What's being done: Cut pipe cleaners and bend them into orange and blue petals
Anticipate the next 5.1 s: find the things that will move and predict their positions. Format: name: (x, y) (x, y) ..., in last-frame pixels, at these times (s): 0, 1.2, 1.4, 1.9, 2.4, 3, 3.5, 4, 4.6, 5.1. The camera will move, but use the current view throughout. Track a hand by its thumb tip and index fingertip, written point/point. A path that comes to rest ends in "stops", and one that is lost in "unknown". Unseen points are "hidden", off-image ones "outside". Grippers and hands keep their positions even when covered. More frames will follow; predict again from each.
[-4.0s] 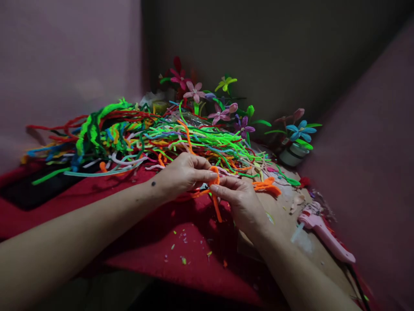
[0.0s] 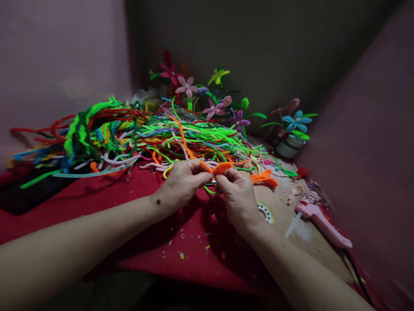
short orange pipe cleaner petal: (219, 169) (220, 171) (220, 170) (226, 169) (228, 169) (219, 172) (213, 173) (210, 180) (217, 169) (219, 172)
left hand: (214, 177)/(217, 177) (219, 179)/(220, 182) (216, 179)/(219, 182) (212, 177)/(212, 185) (204, 182)/(214, 179) (211, 167)/(212, 166) (215, 171)/(218, 168) (213, 171)/(212, 178) (215, 170)/(212, 171) (210, 175)/(209, 181)
right hand: (216, 178)/(214, 178) (220, 168)/(218, 172) (214, 172)/(215, 175) (218, 169)/(218, 179) (218, 169)/(220, 179) (213, 175)/(215, 182) (208, 181)/(210, 191) (205, 184)/(213, 198) (213, 175)/(213, 183) (213, 176)/(215, 181)

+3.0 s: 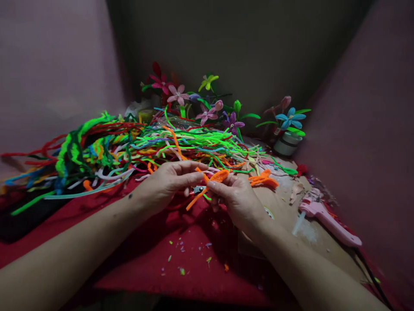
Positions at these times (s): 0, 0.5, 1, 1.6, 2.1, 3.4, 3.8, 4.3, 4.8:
short orange pipe cleaner petal: (214, 179) (208, 181) (206, 188) (212, 176) (214, 179) (215, 178) (216, 175) (211, 184) (215, 174)
left hand: (205, 175)/(207, 172) (209, 179)/(213, 175) (208, 179)/(207, 186) (210, 178)/(207, 179) (206, 182)/(205, 188) (208, 189)/(204, 198) (208, 179)/(208, 185) (205, 187)/(211, 208) (208, 190)/(197, 205)
right hand: (208, 182)/(211, 190) (204, 189)/(207, 200) (200, 193)/(210, 207) (208, 182)/(209, 190) (209, 184)/(211, 189) (211, 183)/(207, 186) (212, 181)/(214, 186) (209, 185)/(209, 187) (208, 183)/(207, 186)

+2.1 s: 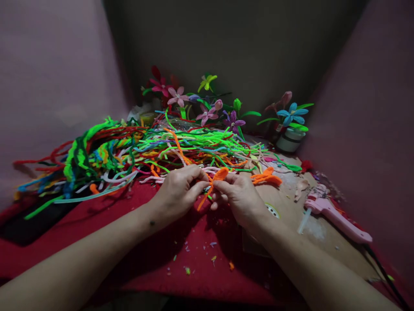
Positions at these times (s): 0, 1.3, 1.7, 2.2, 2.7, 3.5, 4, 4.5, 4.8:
short orange pipe cleaner petal: (217, 178) (218, 178) (218, 174) (213, 183) (217, 174) (230, 159) (252, 148) (265, 169) (267, 165)
left hand: (208, 182)/(207, 188) (210, 189)/(206, 197) (209, 178)/(210, 185) (207, 187)/(214, 207) (210, 189)/(200, 205) (231, 174)/(219, 179) (254, 158)/(246, 164) (268, 179)/(258, 179) (272, 173)/(259, 174)
right hand: (211, 183)/(214, 188) (213, 183)/(209, 185) (213, 180)/(216, 186) (210, 185)/(210, 186) (210, 182)/(209, 185) (232, 163)/(236, 168) (200, 223)/(210, 224) (194, 201)/(199, 202) (194, 203)/(201, 202)

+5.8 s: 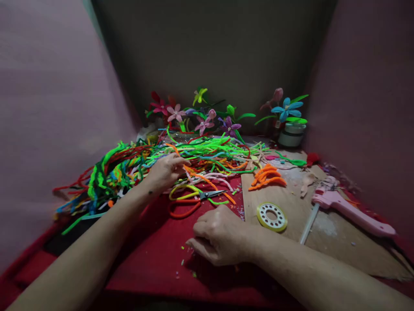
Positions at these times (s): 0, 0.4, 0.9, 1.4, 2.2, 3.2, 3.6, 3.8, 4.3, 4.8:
long orange pipe cleaner: (193, 173) (191, 165) (219, 163) (247, 170) (243, 166) (226, 165) (245, 160) stops
scissors with red and yellow handles: (202, 196) (202, 196) (202, 196) (202, 196) (202, 196) (180, 168) (200, 178) (206, 187) stops
left hand: (188, 170)/(192, 167) (184, 163)/(185, 165) (201, 178)/(203, 180) (214, 189)/(211, 198) (205, 189)/(206, 199) (183, 179)/(175, 182) (190, 196)/(189, 197) (194, 204)/(196, 203) (189, 198)/(193, 199) (186, 196)/(189, 201)
right hand: (191, 245)/(205, 247) (193, 227)/(205, 232) (218, 168)/(215, 170) (217, 172)/(218, 176) (217, 174)/(221, 186) (231, 157)/(231, 166) (231, 161)/(231, 167) (231, 161)/(231, 168) (232, 162)/(230, 170) (232, 163)/(233, 172)

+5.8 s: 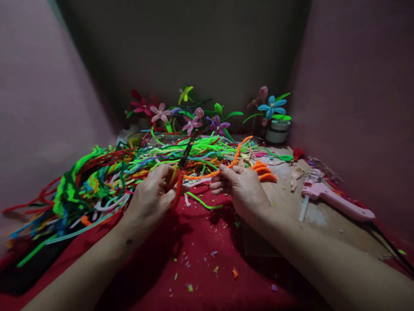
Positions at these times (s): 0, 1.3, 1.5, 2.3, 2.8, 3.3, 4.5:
long orange pipe cleaner: (227, 168) (220, 162) (246, 156) (237, 161) (266, 148) (259, 152) (243, 155)
scissors with red and yellow handles: (181, 164) (191, 173) (187, 170) (169, 169) (192, 188) stops
left hand: (185, 185)/(179, 180) (200, 203)/(193, 200) (198, 202)/(193, 196) (188, 184)/(177, 186) (179, 204)/(182, 193) (178, 202)/(182, 198) (177, 199)/(182, 197)
right hand: (219, 166)/(221, 175) (198, 188)/(204, 192) (202, 182)/(206, 186) (205, 176)/(203, 182) (215, 165)/(213, 170) (216, 165)/(215, 170) (213, 174)/(215, 176)

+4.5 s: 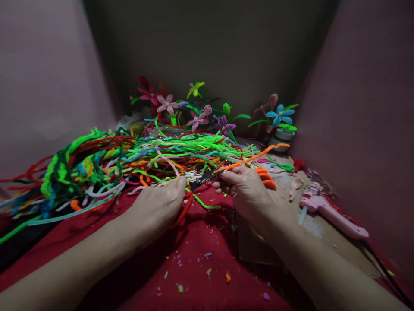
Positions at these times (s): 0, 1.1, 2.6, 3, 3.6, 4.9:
long orange pipe cleaner: (251, 158) (232, 164) (263, 162) (263, 163) (259, 162) (223, 174)
scissors with red and yellow handles: (193, 186) (183, 161) (195, 181) (196, 182) (195, 183) (186, 172)
left hand: (176, 194)/(181, 193) (202, 191)/(190, 192) (180, 193)/(183, 190) (177, 192)/(182, 192) (175, 192)/(182, 195) (205, 193)/(188, 188)
right hand: (218, 173)/(219, 176) (207, 188)/(208, 188) (221, 166)/(220, 169) (221, 167)/(218, 170) (220, 169)/(219, 171) (202, 188)/(201, 190)

